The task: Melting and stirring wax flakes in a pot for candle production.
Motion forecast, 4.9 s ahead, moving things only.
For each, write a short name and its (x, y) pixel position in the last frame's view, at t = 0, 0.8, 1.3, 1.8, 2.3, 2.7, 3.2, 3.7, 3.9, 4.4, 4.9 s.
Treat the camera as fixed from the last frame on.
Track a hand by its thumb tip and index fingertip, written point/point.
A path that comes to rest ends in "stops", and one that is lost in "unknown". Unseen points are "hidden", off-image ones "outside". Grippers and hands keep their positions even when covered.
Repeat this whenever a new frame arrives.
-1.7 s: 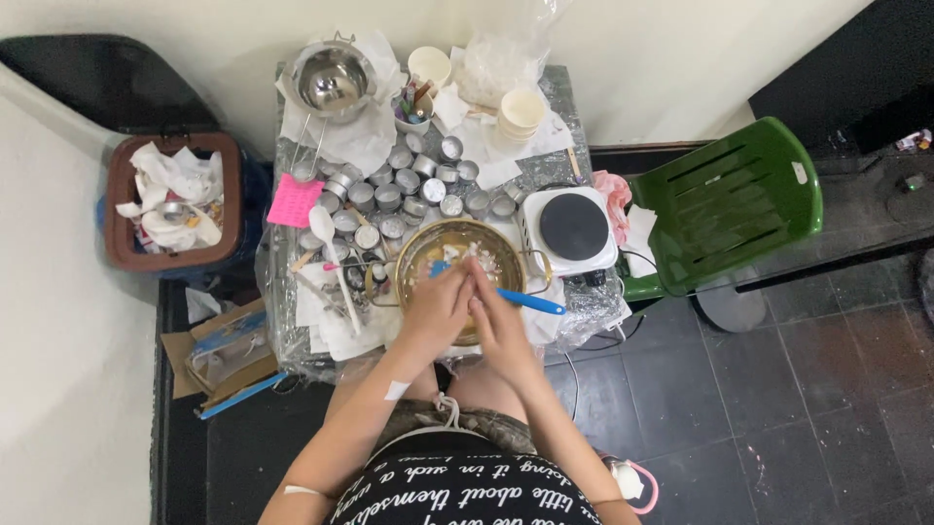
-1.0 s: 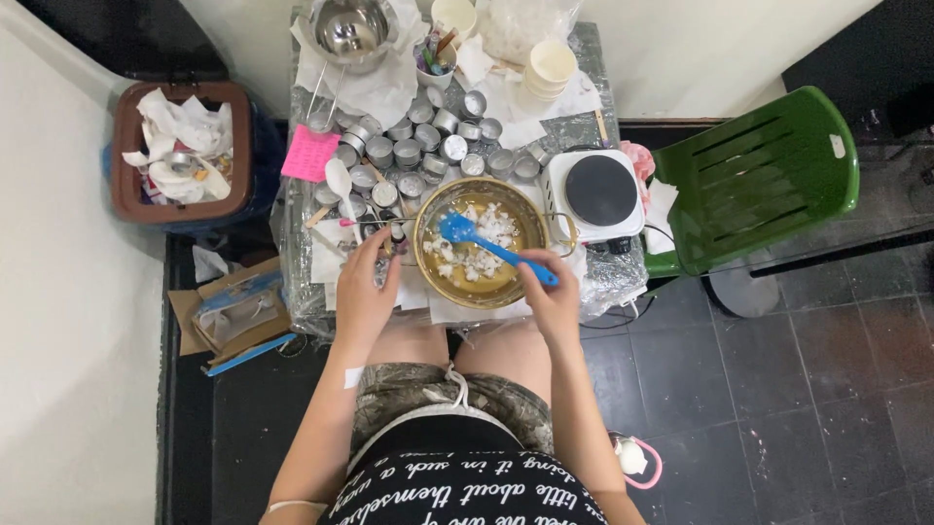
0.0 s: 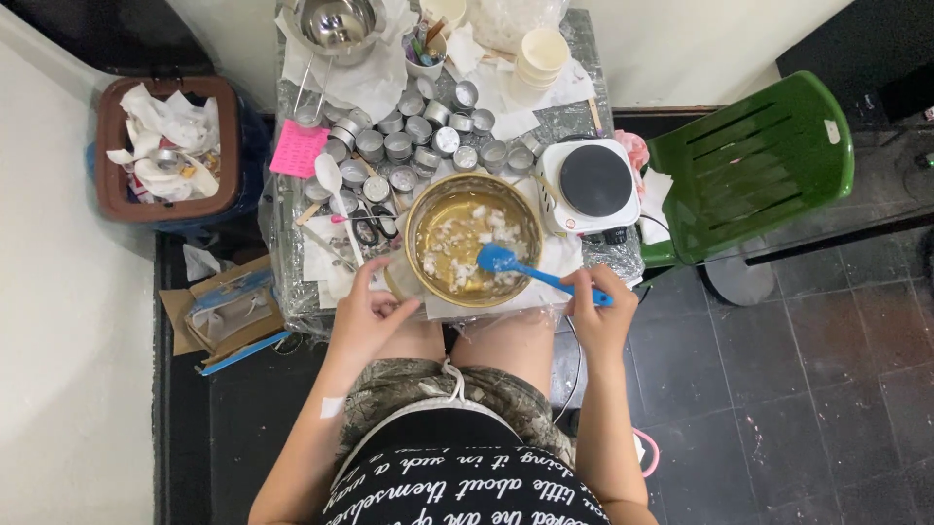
blue silicone spatula: (540, 276) (505, 269) (525, 296) (534, 298) (535, 303) (515, 269) (494, 267) (479, 283) (514, 278) (495, 263) (488, 269)
left hand: (417, 304)/(391, 262) (428, 325)/(407, 280) (440, 344)/(427, 326) (445, 340)/(418, 335) (443, 329)/(410, 334) (443, 329)/(413, 334) (446, 327)/(408, 334) (445, 326)/(406, 334) (445, 326)/(406, 331) (447, 327)/(407, 333) (448, 327)/(413, 334)
right hand: (577, 271)/(567, 280) (528, 278)/(534, 276) (533, 308)/(547, 313) (548, 303)/(558, 305) (556, 295)/(559, 303) (531, 278)/(538, 279) (508, 282)/(516, 277) (492, 305)/(498, 296) (523, 290)/(532, 289) (504, 282)/(514, 279) (504, 285)/(511, 286)

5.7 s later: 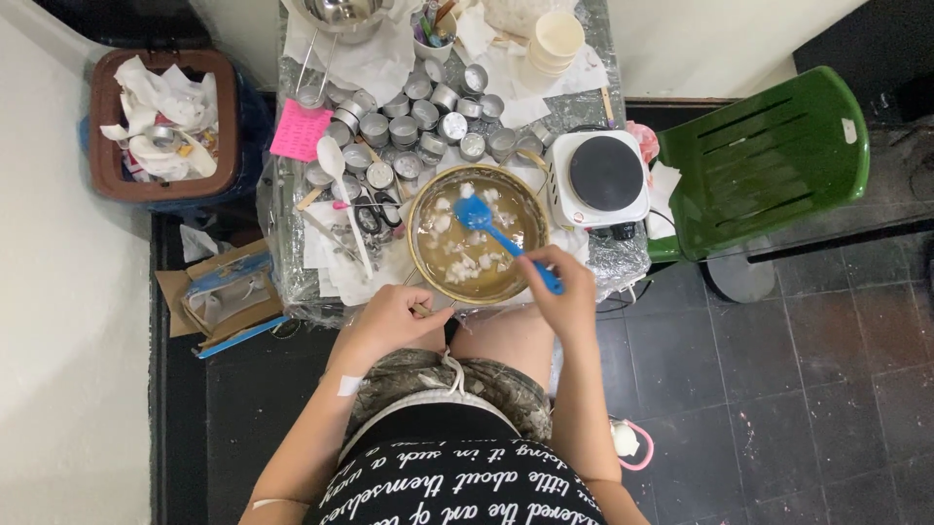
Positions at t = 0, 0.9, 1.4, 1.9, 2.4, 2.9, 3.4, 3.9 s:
blue silicone spatula: (508, 244) (534, 252) stops
long white plastic spoon: (347, 203) (347, 203) (347, 203) (347, 203) (343, 206) (345, 210) (295, 187) (475, 255)
left hand: (449, 314)/(413, 321) (466, 301)/(478, 278) (493, 282)/(500, 229) (359, 228)/(351, 214) (359, 225)/(342, 235) (357, 238)/(345, 239) (314, 221)/(303, 221) (469, 296)/(468, 287)
right hand: (520, 261)/(525, 259) (488, 271)/(492, 265) (492, 307)/(495, 257) (522, 275)/(531, 265) (520, 287)/(541, 244) (528, 280)/(545, 237) (541, 277)/(546, 250) (476, 312)/(485, 273)

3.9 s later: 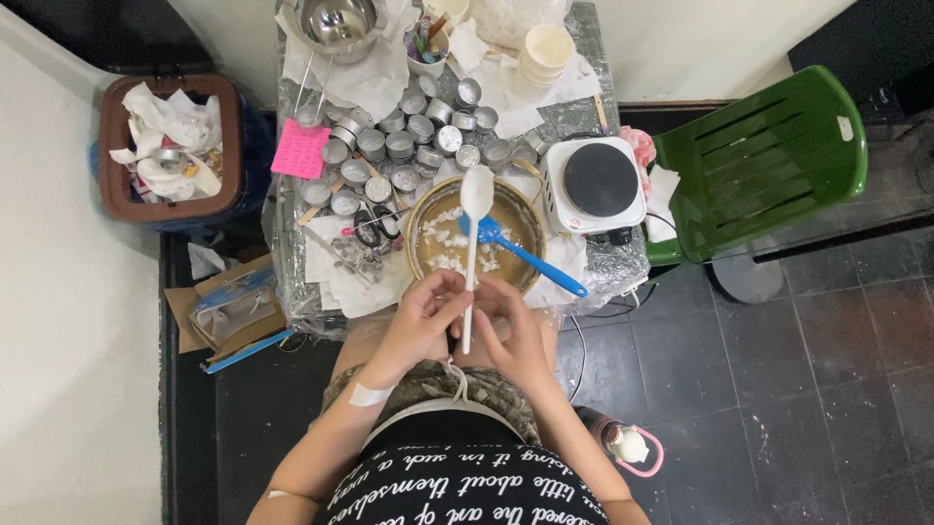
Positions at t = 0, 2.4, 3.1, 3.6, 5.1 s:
long white plastic spoon: (471, 260) hidden (727, 187) (548, 221) (508, 227)
clear zip bag of wax flakes: (515, 20) hidden (426, 161) (439, 202) (437, 217)
left hand: (468, 300)/(466, 291) (423, 167)/(447, 155) (320, 242)/(354, 201) (350, 257)/(371, 220) (375, 258)/(355, 214)

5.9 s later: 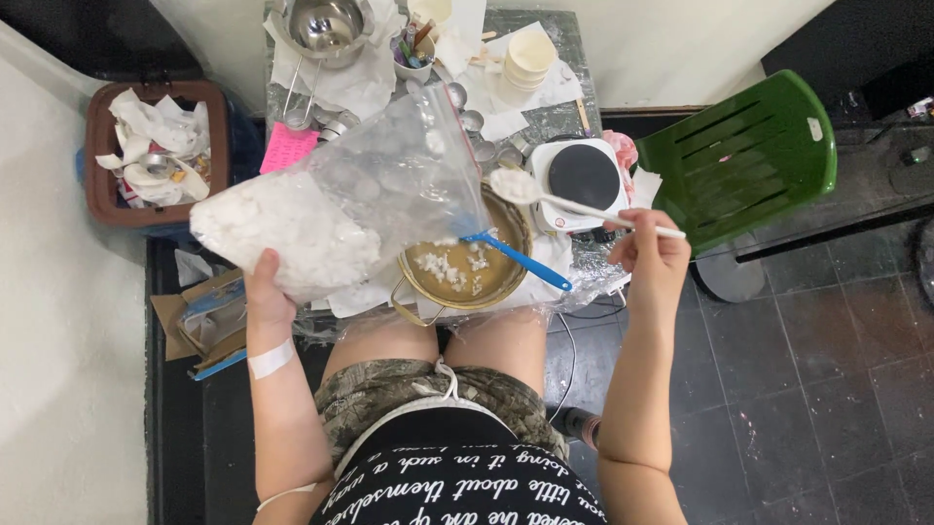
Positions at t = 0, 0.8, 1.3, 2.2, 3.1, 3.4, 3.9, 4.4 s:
long white plastic spoon: (584, 209) (567, 224) (513, 219) (451, 249) (569, 238) (577, 220) (508, 227) (462, 233)
clear zip bag of wax flakes: (343, 207) (331, 200) (379, 222) (405, 247) (327, 210) (331, 215) (394, 231) (419, 238)
left hand: (271, 254)/(272, 224) (258, 256)/(258, 221) (308, 260)/(303, 228) (351, 274)/(330, 228) (248, 260)/(246, 229) (256, 260)/(251, 229) (321, 264)/(316, 226) (363, 268)/(344, 221)
right hand: (641, 214)/(618, 220) (619, 236)/(602, 232) (573, 214)/(555, 219) (488, 230)/(473, 243) (622, 247)/(602, 246) (629, 240)/(607, 237) (559, 224)/(539, 229) (508, 223)/(492, 231)

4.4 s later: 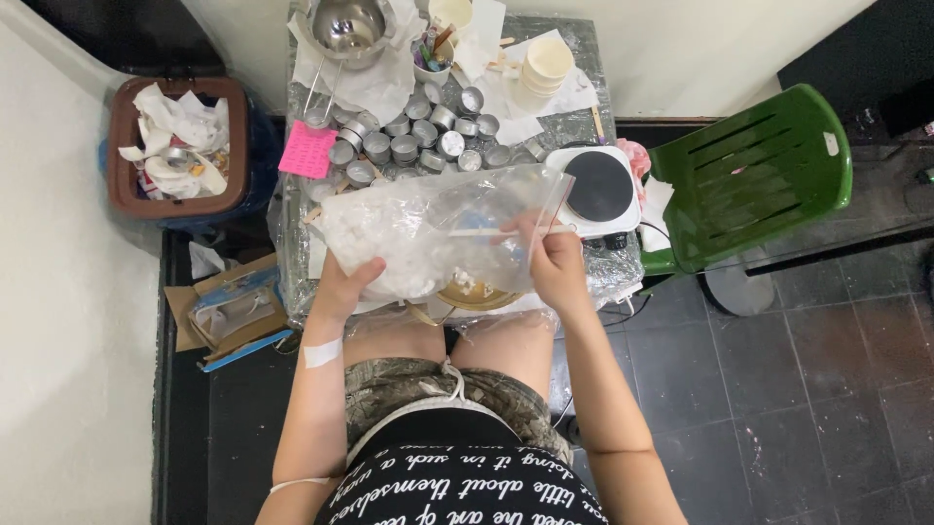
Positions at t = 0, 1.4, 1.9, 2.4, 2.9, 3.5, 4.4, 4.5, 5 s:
long white plastic spoon: (479, 233) (573, 225) (578, 237) (487, 241) (464, 251) (479, 247) (493, 245) (494, 244) (541, 235)
clear zip bag of wax flakes: (435, 236) (358, 226) (325, 218) (404, 247) (430, 260) (428, 254) (448, 271) (447, 270) (406, 241)
left hand: (380, 263)/(361, 216) (290, 247)/(287, 227) (244, 251)/(257, 230) (328, 260)/(328, 235) (354, 268)/(353, 238) (344, 266)/(350, 235) (388, 283)/(381, 234) (386, 282)/(379, 232) (330, 263)/(329, 231)
right hand: (526, 226)/(509, 233) (629, 234)/(605, 239) (615, 258)/(599, 252) (548, 234)/(529, 239) (501, 237)/(483, 248) (547, 231)/(525, 241) (536, 239)/(516, 245) (538, 240)/(518, 245) (602, 240)/(577, 244)

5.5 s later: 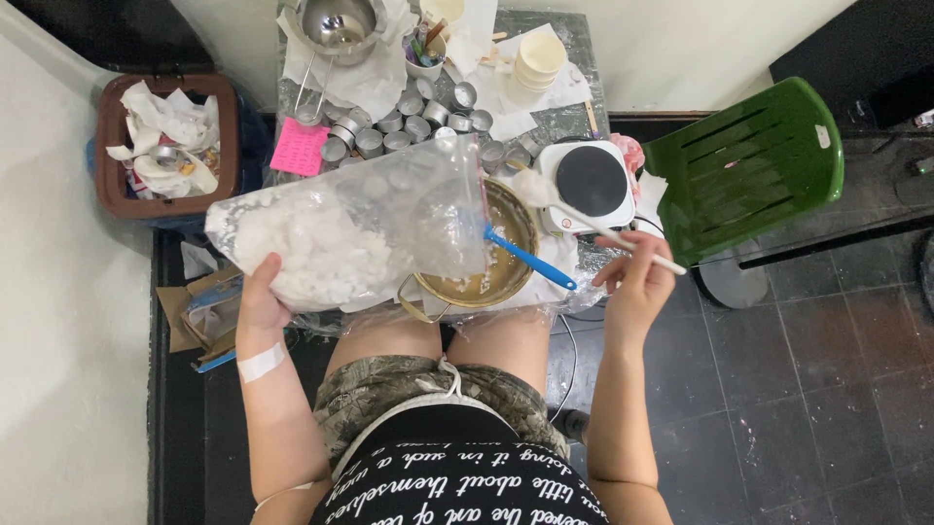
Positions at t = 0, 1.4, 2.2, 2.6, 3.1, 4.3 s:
long white plastic spoon: (595, 225) (575, 244) (594, 195) (600, 130) (649, 74) (365, 195)
clear zip bag of wax flakes: (350, 226) (322, 220) (270, 188) (293, 180) (320, 157) (187, 145)
left hand: (273, 257)/(277, 232) (210, 268)/(251, 216) (178, 270)/(209, 190) (218, 258)/(237, 191) (237, 225)/(266, 178) (133, 244)/(149, 183)
right hand: (643, 240)/(619, 240) (615, 250)/(597, 251) (624, 205)/(617, 203) (650, 137)/(633, 140) (712, 71)/(696, 76) (379, 235)/(362, 224)

